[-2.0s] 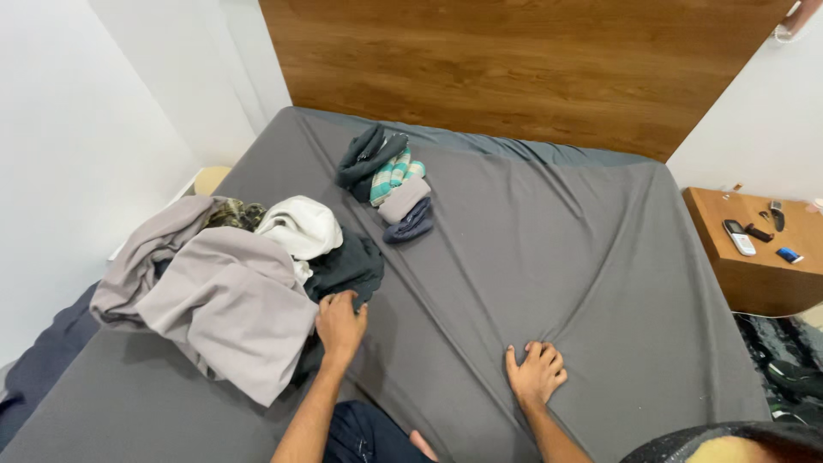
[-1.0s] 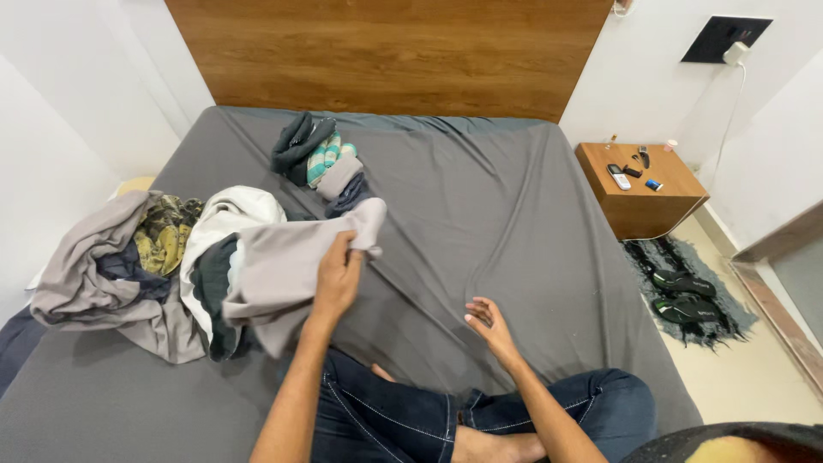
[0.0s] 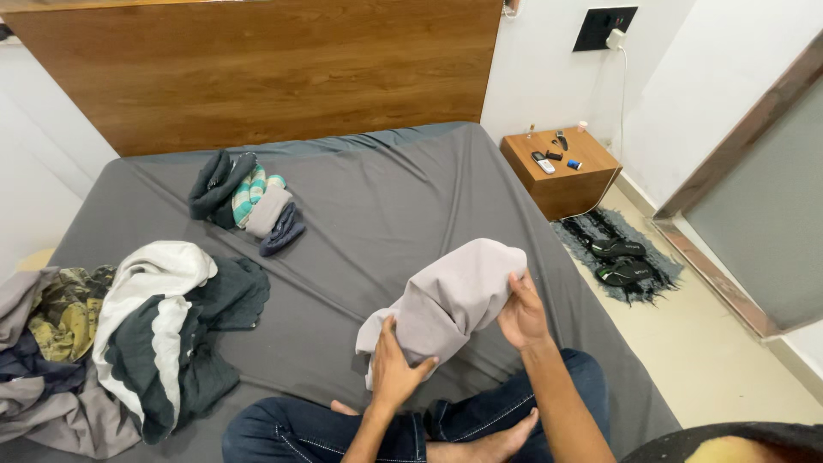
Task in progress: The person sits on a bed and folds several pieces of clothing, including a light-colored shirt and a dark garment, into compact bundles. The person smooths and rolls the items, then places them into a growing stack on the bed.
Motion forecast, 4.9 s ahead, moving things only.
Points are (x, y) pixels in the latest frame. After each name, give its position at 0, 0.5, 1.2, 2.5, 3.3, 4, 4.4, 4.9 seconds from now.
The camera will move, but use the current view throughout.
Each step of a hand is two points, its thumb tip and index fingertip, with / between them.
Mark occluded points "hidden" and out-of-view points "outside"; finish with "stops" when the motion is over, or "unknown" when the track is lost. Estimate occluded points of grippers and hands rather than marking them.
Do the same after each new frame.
light grey pillowcase: (444, 302) (432, 247) (393, 265) (385, 282) (378, 307) (408, 192) (406, 250) (406, 254)
left hand: (434, 358)/(390, 316) (332, 231)/(320, 213) (418, 304)/(416, 306) (365, 342)/(362, 324) (308, 253)/(310, 247) (350, 279)/(340, 265) (360, 330)/(346, 315) (353, 349)/(356, 332)
right hand: (511, 273)/(501, 253) (543, 245)/(519, 229) (484, 301)/(471, 286) (466, 312)/(469, 292) (466, 287)/(462, 289) (495, 263)/(494, 245) (487, 314)/(484, 305) (495, 317)/(489, 307)

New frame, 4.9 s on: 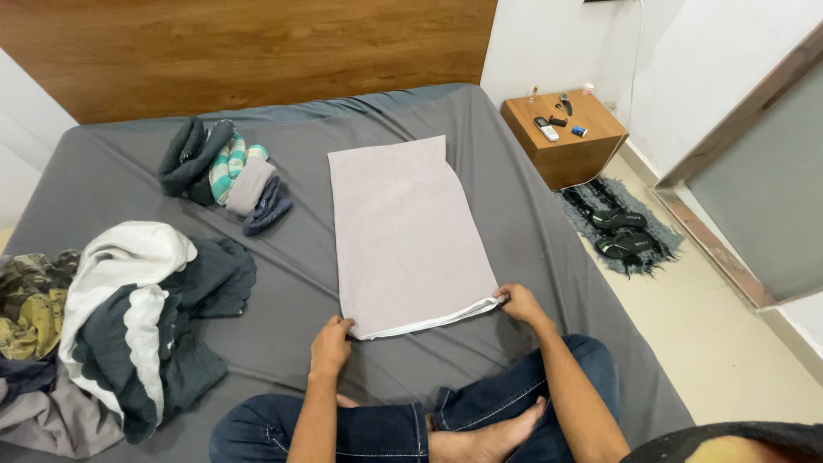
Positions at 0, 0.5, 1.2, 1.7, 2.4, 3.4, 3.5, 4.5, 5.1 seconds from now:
left hand: (350, 338)/(353, 320) (346, 315)/(340, 317) (355, 318)/(355, 296) (357, 312)/(351, 312) (355, 311)/(346, 304) (363, 321)/(360, 296) (354, 320)/(353, 298) (346, 305)/(342, 304) (408, 314)/(407, 290)
right hand: (499, 303)/(492, 292) (488, 285)/(496, 293) (488, 285)/(495, 285) (493, 278)/(497, 284) (382, 349)/(388, 308) (487, 303)/(475, 280) (491, 298)/(479, 280) (486, 277)/(485, 272) (483, 283)/(478, 277)

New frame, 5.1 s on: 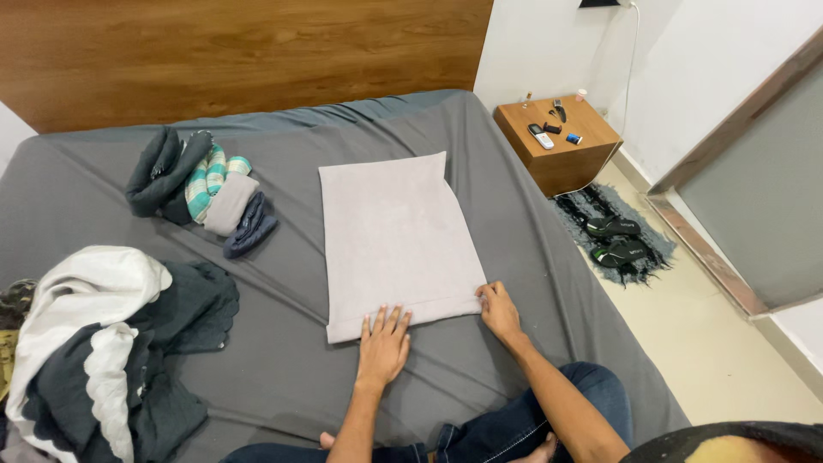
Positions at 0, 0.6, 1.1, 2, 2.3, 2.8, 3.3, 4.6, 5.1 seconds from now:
left hand: (405, 338)/(404, 312) (393, 350)/(388, 317) (383, 342)/(360, 311) (389, 346)/(365, 313) (372, 342)/(355, 304) (348, 321)/(343, 314) (338, 310)/(307, 306) (391, 330)/(372, 302) (384, 331)/(368, 302)
right hand: (483, 302)/(478, 296) (383, 340)/(392, 302) (449, 317)/(463, 286) (476, 323)/(475, 290) (497, 309)/(489, 294) (487, 291)/(486, 287) (481, 286)/(485, 277) (381, 343)/(379, 302) (457, 316)/(469, 283)

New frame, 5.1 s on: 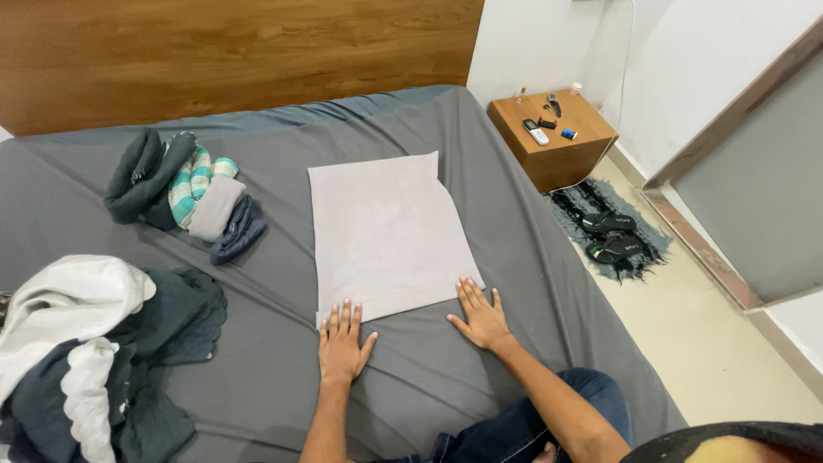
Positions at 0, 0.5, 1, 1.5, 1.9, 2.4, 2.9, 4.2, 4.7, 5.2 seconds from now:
light grey pillowcase: (388, 235) (388, 236) (393, 247) (400, 265) stops
left hand: (373, 334)/(357, 305) (359, 327)/(354, 304) (346, 328)/(351, 320) (353, 340)/(346, 336) (346, 333)/(314, 324) (402, 355)/(386, 325) (398, 358)/(385, 326) (414, 356)/(390, 321) (402, 353)/(390, 320) (345, 347)/(347, 332)
right hand: (448, 317)/(459, 283) (465, 301)/(459, 282) (476, 301)/(468, 294) (485, 311)/(480, 304) (475, 312)/(476, 305) (474, 316)/(477, 300) (406, 354)/(409, 316) (429, 348)/(449, 305) (470, 337)/(475, 302) (483, 320)/(477, 309)

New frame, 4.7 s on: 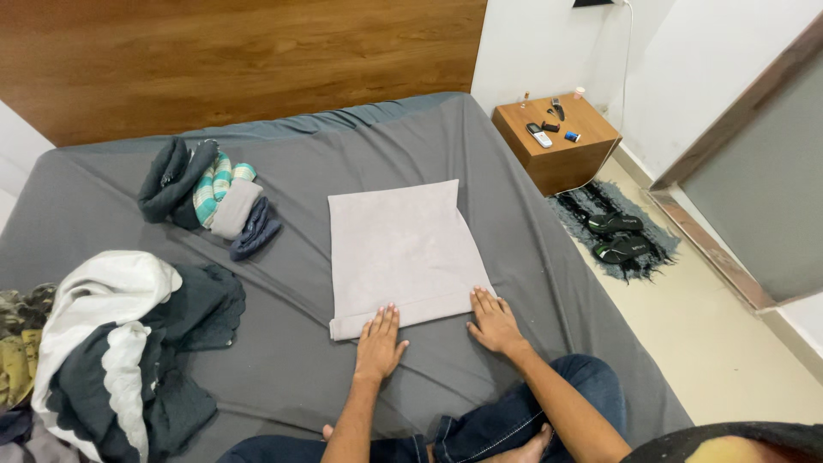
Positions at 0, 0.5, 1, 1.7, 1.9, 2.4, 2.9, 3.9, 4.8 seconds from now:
left hand: (403, 340)/(392, 309) (349, 334)/(351, 321) (340, 342)/(341, 332) (357, 332)/(356, 313) (387, 342)/(366, 314) (389, 345)/(372, 314) (396, 341)/(381, 310) (412, 329)/(416, 304) (387, 331)/(391, 308)
right hand: (469, 325)/(473, 292) (480, 309)/(475, 299) (480, 315)/(483, 305) (477, 306)/(489, 289) (483, 310)/(482, 285) (388, 352)/(379, 322) (418, 341)/(408, 317) (465, 333)/(460, 307) (482, 313)/(471, 298)

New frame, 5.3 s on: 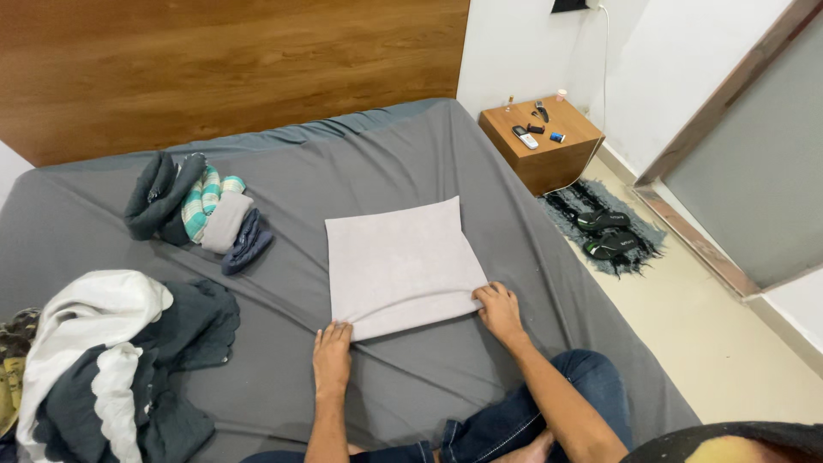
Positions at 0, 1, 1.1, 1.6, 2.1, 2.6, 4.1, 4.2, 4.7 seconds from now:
light grey pillowcase: (401, 268) (414, 274) (412, 274) (417, 274) (414, 275) stops
left hand: (340, 343)/(348, 325) (360, 331)/(352, 313) (380, 333)/(373, 311) (403, 344)/(391, 313) (416, 354)/(405, 320) (439, 348)/(425, 312) (360, 342)/(356, 325) (359, 338)/(355, 317) (352, 336)/(355, 321)
right hand: (484, 310)/(475, 296) (488, 305)/(495, 288) (488, 306)/(495, 289) (417, 339)/(415, 313) (424, 341)/(417, 315) (461, 327)/(465, 304) (493, 310)/(482, 292) stops

